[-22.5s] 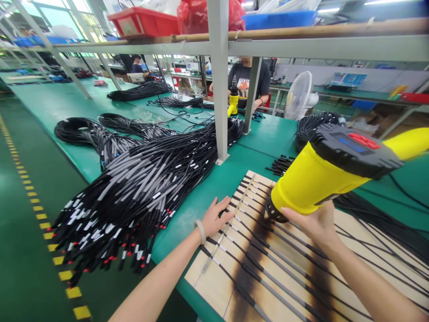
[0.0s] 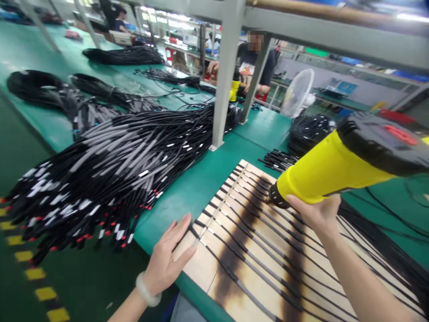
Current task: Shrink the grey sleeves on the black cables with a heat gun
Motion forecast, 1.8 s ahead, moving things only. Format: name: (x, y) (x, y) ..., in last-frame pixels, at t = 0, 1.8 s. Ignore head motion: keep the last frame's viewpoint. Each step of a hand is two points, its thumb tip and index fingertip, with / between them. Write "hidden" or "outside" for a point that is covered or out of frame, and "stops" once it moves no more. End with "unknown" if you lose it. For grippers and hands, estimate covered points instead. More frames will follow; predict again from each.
yellow heat gun: (335, 164) (381, 162)
right hand: (301, 191)/(301, 171) (339, 184)/(369, 167)

